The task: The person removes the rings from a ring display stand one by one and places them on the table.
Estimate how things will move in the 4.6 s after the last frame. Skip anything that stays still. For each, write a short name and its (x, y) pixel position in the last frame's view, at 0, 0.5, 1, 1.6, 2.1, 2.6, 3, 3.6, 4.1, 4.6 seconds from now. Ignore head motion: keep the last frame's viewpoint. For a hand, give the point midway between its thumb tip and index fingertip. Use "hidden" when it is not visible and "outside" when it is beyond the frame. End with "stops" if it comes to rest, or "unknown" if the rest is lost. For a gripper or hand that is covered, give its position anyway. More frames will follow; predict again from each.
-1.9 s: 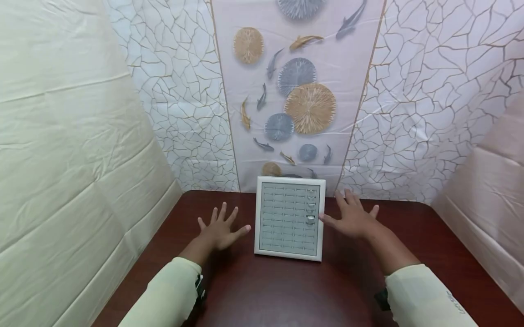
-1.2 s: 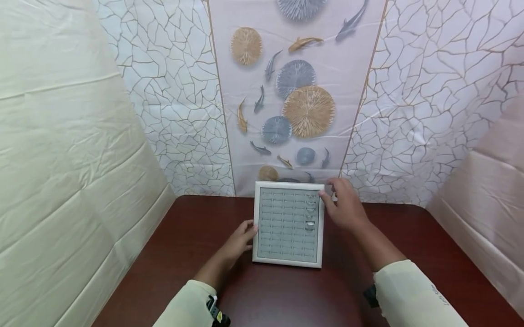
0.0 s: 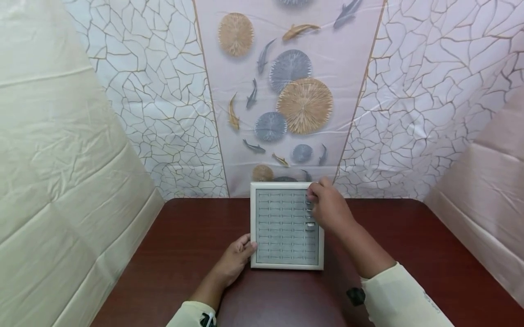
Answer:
thin gold ring: (310, 196) (316, 196) (342, 197) (353, 213) (353, 232) (350, 246) stops
right hand: (316, 198) (320, 197) (346, 199) (359, 214) (358, 231) (357, 243) (357, 246) (357, 233) (345, 203) (331, 187)

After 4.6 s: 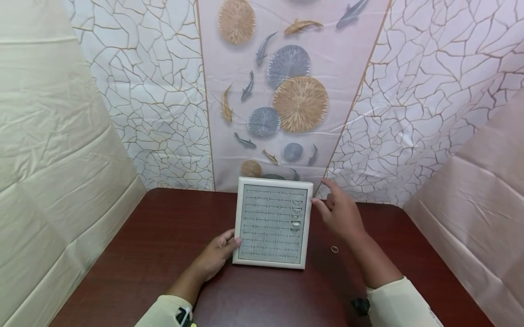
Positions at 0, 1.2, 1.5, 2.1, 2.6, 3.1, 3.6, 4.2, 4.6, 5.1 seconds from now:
thin silver ring: (297, 203) (297, 204) (297, 204) (298, 204) (299, 204) (304, 203) (317, 207) (331, 221) (337, 230) (337, 247)
right hand: (320, 188) (300, 203) (300, 204) (303, 206) (304, 206) (310, 206) (323, 210) (337, 223) (343, 231) (345, 246)

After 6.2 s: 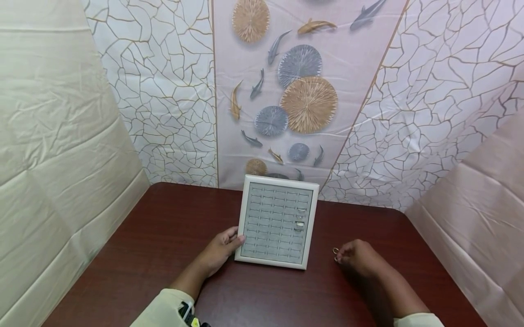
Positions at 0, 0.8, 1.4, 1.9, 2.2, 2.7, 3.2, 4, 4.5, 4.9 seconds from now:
thin silver ring: (301, 211) (301, 211) (301, 211) (301, 211) (301, 211) (302, 211) (302, 211) (305, 213) (307, 217) (316, 224)
right hand: (343, 259) (344, 246) (329, 226) (316, 215) (310, 213) (305, 211) (306, 211) (308, 213) (311, 219) (323, 226)

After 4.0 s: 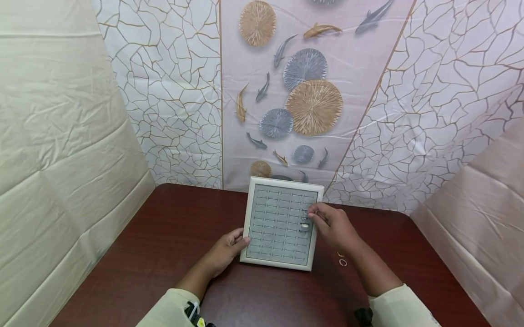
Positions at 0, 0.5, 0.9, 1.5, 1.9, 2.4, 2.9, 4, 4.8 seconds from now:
thin silver ring: (309, 214) (312, 219) (321, 226) (336, 236) (340, 251) (343, 269) (343, 271) stops
right hand: (313, 215) (316, 221) (328, 228) (342, 237) (346, 251) (349, 269) (348, 269) (347, 264) (334, 242)

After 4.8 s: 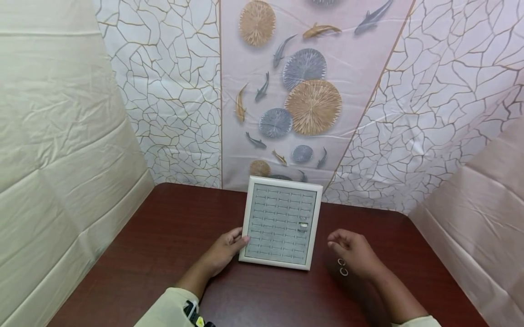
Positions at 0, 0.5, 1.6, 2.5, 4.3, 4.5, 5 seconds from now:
thin dark silver ring: (304, 219) (304, 219) (303, 219) (305, 219) (324, 232) (327, 237) (336, 254)
right hand: (332, 242) (321, 226) (306, 218) (308, 219) (330, 233) (333, 237) (339, 253)

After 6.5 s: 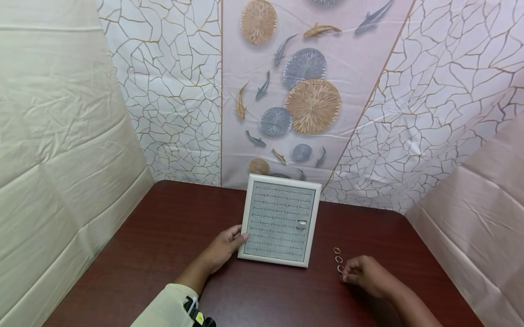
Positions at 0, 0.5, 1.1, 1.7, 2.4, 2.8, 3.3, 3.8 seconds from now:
right hand: (346, 277) (346, 270) (338, 252) (327, 222) (306, 223) (306, 224) (307, 225) (309, 227)

